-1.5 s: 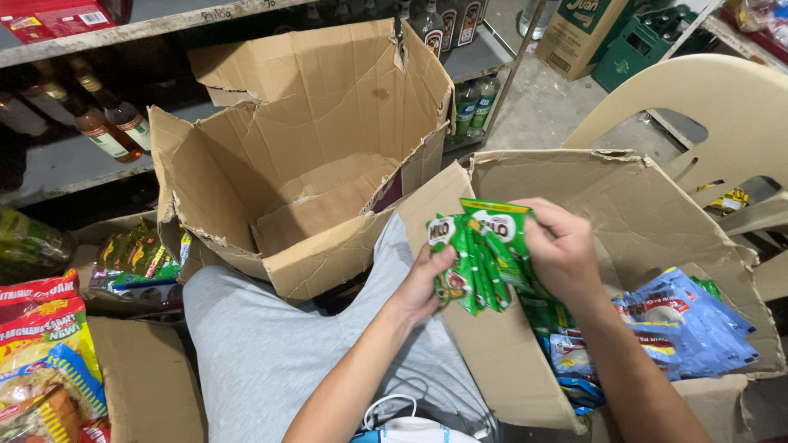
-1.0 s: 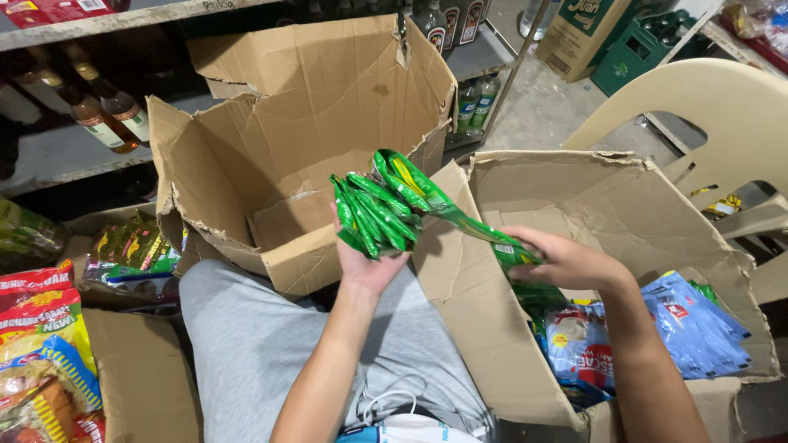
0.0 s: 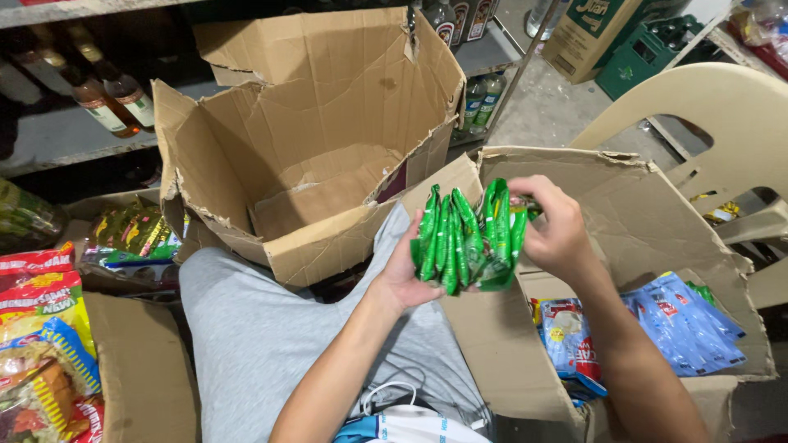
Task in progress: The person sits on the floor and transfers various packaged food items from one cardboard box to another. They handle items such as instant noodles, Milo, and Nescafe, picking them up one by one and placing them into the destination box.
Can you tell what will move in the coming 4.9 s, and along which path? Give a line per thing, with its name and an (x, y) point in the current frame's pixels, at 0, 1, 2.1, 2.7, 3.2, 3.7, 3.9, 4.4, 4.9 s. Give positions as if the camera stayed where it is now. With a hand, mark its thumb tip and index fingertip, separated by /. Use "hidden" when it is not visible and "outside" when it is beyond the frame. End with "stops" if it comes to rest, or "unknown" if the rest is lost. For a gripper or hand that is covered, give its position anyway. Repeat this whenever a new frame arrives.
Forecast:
green Milo sachet strip: (468, 236) (472, 232) (413, 228) (458, 234) (430, 236) (431, 233) (450, 229) (445, 231) (246, 256)
left hand: (418, 202)/(475, 213) (398, 220)/(447, 229) (355, 202)/(384, 194) (410, 223)/(447, 214) (376, 212)/(434, 207) (383, 215)/(446, 210) (388, 217)/(443, 209) (464, 248)/(405, 184) (265, 225)/(222, 198)
right hand: (516, 216)/(511, 194) (534, 215)/(530, 203) (530, 262)/(522, 255) (475, 276)/(501, 191) (450, 281)/(452, 226) (461, 259)/(463, 240) (500, 244)/(516, 183) (477, 281)/(494, 175) (296, 262)/(305, 142)

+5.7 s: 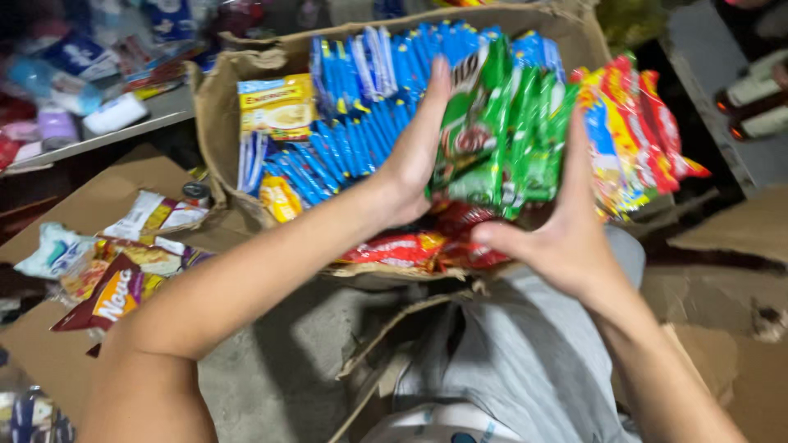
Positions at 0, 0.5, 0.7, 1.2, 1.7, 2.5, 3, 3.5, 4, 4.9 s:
green Milo sachet strip: (505, 129) (309, 80) (257, 75) (254, 87) (266, 61) (272, 67) (245, 69) (245, 69) hidden hidden
left hand: (439, 62)/(509, 74) (227, 38)/(298, 46) (180, 40)/(252, 45) (198, 67)/(192, 73) (274, 135)/(262, 55) (310, 137)/(284, 58) (442, 137)/(452, 91) (752, 350)/(755, 327) outside outside
right hand: (475, 230)/(582, 96) (312, 162)/(369, 43) (266, 146)/(304, 29) (286, 151)/(305, 51) (311, 103)/(308, 44) (326, 140)/(301, 67) (457, 171)/(469, 106) outside outside outside

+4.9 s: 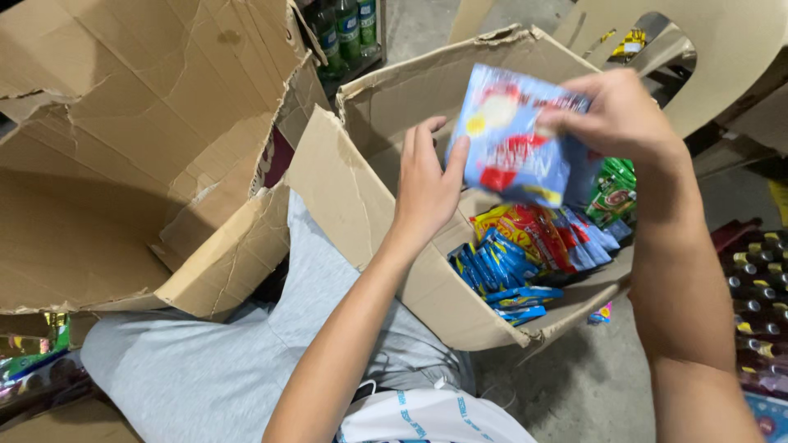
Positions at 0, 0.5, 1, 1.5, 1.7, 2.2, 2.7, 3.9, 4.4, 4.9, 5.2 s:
light blue Nescafe sachet strip: (523, 138) (475, 145) (492, 142) (529, 128) (496, 98) (494, 94) (566, 55) (189, 107) (217, 225) (149, 305) (116, 325)
left hand: (463, 138)/(441, 114) (450, 128)/(406, 94) (483, 137)/(468, 135) (506, 123)/(506, 83) (485, 108)/(445, 66) (463, 93)/(471, 89) (479, 57)/(485, 29) (100, 151)/(132, 94) (253, 192)/(278, 183) (234, 218)/(263, 201) (196, 221)/(222, 197)
right hand: (542, 120)/(545, 112) (484, 117)/(489, 108) (528, 104)/(522, 97) (500, 158)/(487, 118) (503, 155)/(486, 130) (515, 159)/(503, 122) (510, 137)/(495, 128) (452, 200)/(447, 188) (390, 147)/(379, 98) (281, 302)/(232, 248) (333, 298)/(252, 258)

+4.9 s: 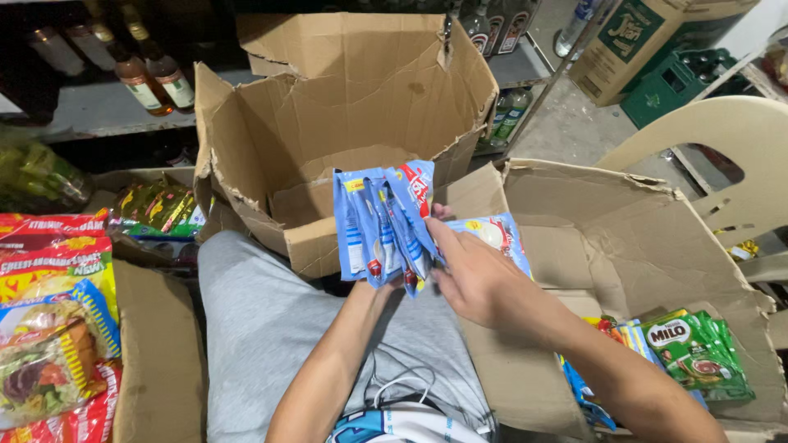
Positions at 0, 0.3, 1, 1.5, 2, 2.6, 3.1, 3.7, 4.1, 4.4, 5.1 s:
light blue Nescafe sachet strip: (392, 224) (377, 223) (377, 221) (386, 216) (441, 217) (452, 204) (429, 212) (408, 240) (468, 252) (412, 214) (434, 204)
left hand: (413, 206)/(434, 205) (394, 194)/(413, 188) (378, 188)/(403, 187) (381, 193)/(396, 195) (404, 192)/(441, 192) (411, 196)/(437, 193) (387, 184)/(424, 177) (370, 194)/(413, 193) (408, 203)/(450, 210) (377, 195)/(418, 186) (359, 177)/(391, 173)
right hand: (438, 276)/(431, 220) (474, 294)/(449, 232) (520, 300)/(500, 261) (562, 234)/(548, 228) (505, 213)/(485, 187) (475, 226)/(494, 154) (484, 310)/(480, 203) (576, 230)/(560, 210) (506, 204)/(484, 193) (480, 223)/(468, 173) (461, 218)/(458, 172)

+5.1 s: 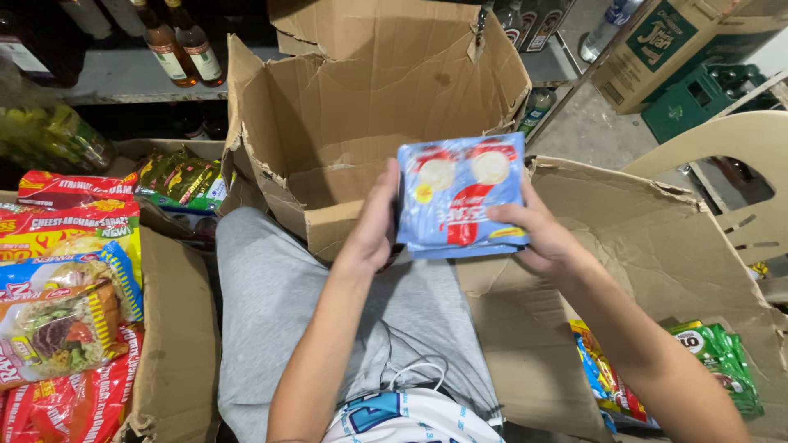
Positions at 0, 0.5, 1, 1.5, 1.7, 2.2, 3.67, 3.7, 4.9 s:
light blue Nescafe sachet strip: (462, 197) (415, 163) (375, 171) (333, 200) (310, 200) (79, 182) outside outside outside
left hand: (390, 163)/(419, 162) (349, 185)/(397, 152) (303, 180)/(349, 144) (282, 191)/(325, 164) (238, 186)/(281, 156) outside/(108, 141) outside outside outside
right hand: (489, 213)/(488, 167) (416, 244)/(498, 150) (416, 234)/(471, 136) (381, 210)/(382, 123) (345, 212)/(339, 103) (157, 153)/(146, 140) outside outside outside

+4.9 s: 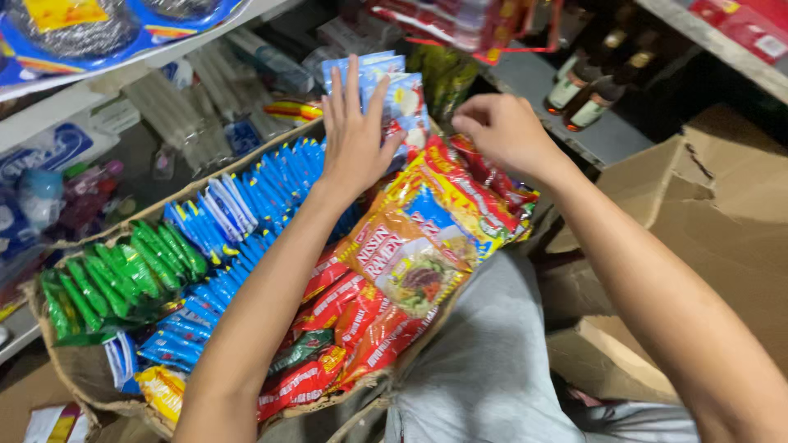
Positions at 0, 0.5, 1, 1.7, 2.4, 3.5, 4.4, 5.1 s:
light blue Nescafe sachet strip: (384, 101) (430, 99) hidden hidden hidden hidden hidden hidden
left hand: (406, 137)/(389, 74) (693, 267)/(717, 228) outside outside outside outside outside unknown
right hand: (459, 122)/(460, 114) (736, 324)/(738, 304) outside outside outside outside outside outside

